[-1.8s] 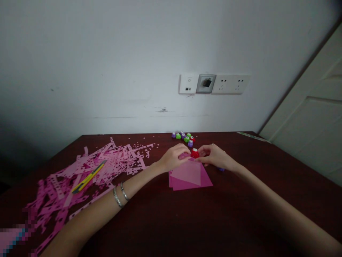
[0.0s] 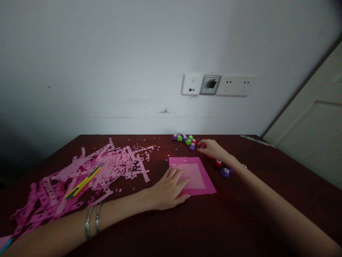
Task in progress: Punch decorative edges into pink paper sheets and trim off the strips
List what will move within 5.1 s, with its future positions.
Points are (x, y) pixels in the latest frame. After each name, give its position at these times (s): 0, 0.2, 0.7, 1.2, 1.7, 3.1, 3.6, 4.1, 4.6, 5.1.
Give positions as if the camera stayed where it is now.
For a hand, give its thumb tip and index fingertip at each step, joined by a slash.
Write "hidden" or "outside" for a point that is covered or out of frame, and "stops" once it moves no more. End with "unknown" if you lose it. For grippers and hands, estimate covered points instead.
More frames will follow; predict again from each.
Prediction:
purple craft punch: (192, 146) (192, 146) (192, 145) (191, 147) (187, 149) (183, 160) stops
left hand: (190, 196)/(192, 179) (184, 170)/(187, 164) (172, 149)/(177, 148) (179, 148)/(182, 146) (185, 148)/(186, 149) (183, 164)/(182, 160) (175, 168)/(173, 165) (174, 171)/(175, 165) (177, 166)/(171, 168) (176, 165)/(169, 168)
right hand: (198, 149)/(197, 147) (193, 147)/(197, 148) (190, 147)/(195, 145) (193, 150)/(195, 149) (190, 151)/(186, 149) (188, 162)/(183, 158) (189, 162)/(187, 158) (192, 166)/(190, 166) (195, 165)/(194, 168) (192, 162)/(192, 166)

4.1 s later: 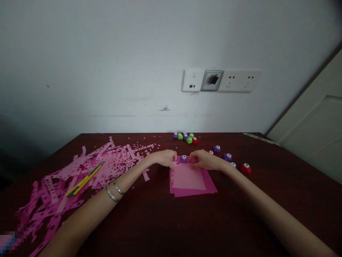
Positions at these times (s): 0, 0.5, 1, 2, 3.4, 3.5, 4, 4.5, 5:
left hand: (175, 170)/(175, 164) (177, 165)/(171, 167) (176, 164)/(169, 167) (175, 162)/(169, 164) (187, 158)/(178, 161) (187, 158)/(178, 161) (187, 158)/(178, 160) (181, 183)/(188, 174) (180, 187)/(187, 177)
right hand: (193, 165)/(191, 165) (195, 164)/(195, 167) (193, 161)/(192, 165) (191, 157)/(190, 159) (180, 158)/(190, 163) (179, 159)/(190, 163) (182, 155)/(191, 161) (186, 160)/(182, 154) (187, 157)/(185, 154)

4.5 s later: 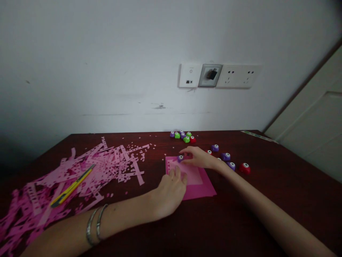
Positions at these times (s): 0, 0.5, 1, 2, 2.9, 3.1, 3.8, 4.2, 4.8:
purple craft punch: (181, 158) (182, 156) (227, 140) (230, 146) stops
purple craft punch: (172, 134) (172, 134) (172, 134) (172, 134) (172, 133) (176, 141) (182, 158) stops
left hand: (178, 186)/(185, 176) (177, 190)/(184, 179) (176, 192)/(185, 182) (169, 133)/(168, 132) (171, 135)/(172, 133) (176, 144)/(176, 141) (182, 163)/(183, 156) (175, 168)/(172, 165) (174, 167)/(174, 164)
right hand: (183, 161)/(179, 154) (184, 158)/(182, 155) (225, 141)/(226, 142) (218, 141)/(218, 145) (202, 157)/(204, 161) (202, 157)/(204, 161) (199, 163)/(199, 165) (194, 164)/(192, 162) (193, 164)/(193, 166)

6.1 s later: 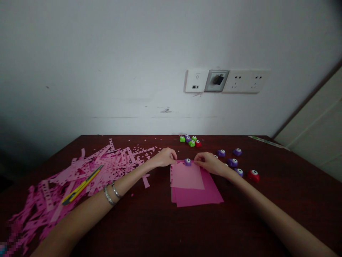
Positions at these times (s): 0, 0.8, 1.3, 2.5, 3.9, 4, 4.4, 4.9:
purple craft punch: (188, 162) (188, 162) (188, 163) (187, 162) (248, 156) (247, 156) (249, 158) (249, 158)
light pink paper sheet: (187, 175) (187, 175) (187, 175) (187, 176) (188, 182) stops
left hand: (177, 163)/(177, 162) (190, 154)/(181, 160) (192, 164)/(183, 165) (204, 211)/(196, 182) (208, 234)/(198, 193) (208, 233)/(198, 193) (210, 224)/(201, 186) (179, 142)/(179, 140)
right hand: (196, 161)/(196, 164) (187, 157)/(198, 165) (184, 162)/(194, 169) (190, 166)/(186, 159) (247, 156)/(249, 158) (246, 157)/(248, 158) (249, 156)/(246, 152) (226, 155)/(222, 152)

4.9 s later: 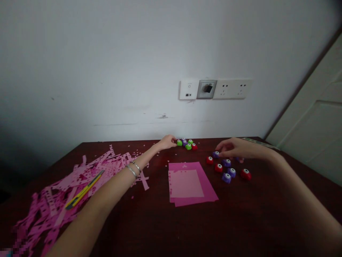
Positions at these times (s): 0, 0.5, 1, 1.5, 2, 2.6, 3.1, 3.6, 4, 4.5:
green craft punch: (179, 143) (179, 142) (181, 148) (183, 155) (185, 155) (183, 159) (184, 165) stops
left hand: (176, 145)/(177, 144) (181, 146)/(178, 146) (183, 152)/(181, 150) (185, 158)/(184, 157) (187, 159)/(186, 160) (184, 164)/(184, 160) (184, 169)/(183, 165) (175, 172)/(173, 170) (172, 175)/(170, 173) (171, 173)/(168, 173)
right hand: (219, 155)/(215, 153) (206, 164)/(203, 162) (196, 154)/(194, 156) (190, 158)/(184, 160) (188, 161)/(183, 162) (186, 163)/(184, 159) (187, 167)/(185, 164) (196, 166)/(195, 166) (195, 171)/(195, 170) (197, 170)/(194, 173)

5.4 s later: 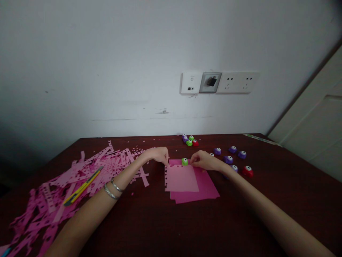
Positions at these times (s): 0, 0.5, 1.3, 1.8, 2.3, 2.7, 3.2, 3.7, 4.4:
green craft punch: (184, 162) (184, 162) (184, 162) (184, 163) (184, 163) (185, 162) (185, 161) (193, 154) (210, 148)
left hand: (170, 167)/(166, 166) (168, 163)/(165, 163) (189, 160)/(180, 164) (189, 161)/(179, 164) (190, 162)/(179, 164) (188, 155)/(179, 163) (203, 199)/(190, 176) (203, 207)/(190, 179) (204, 208)/(191, 179)
right hand: (194, 164)/(191, 167) (191, 160)/(189, 162) (183, 159)/(193, 167) (182, 161)/(192, 167) (183, 161)/(191, 167) (185, 155)/(193, 166) (188, 165)/(184, 158) (194, 157)/(194, 154) (210, 149)/(213, 149)

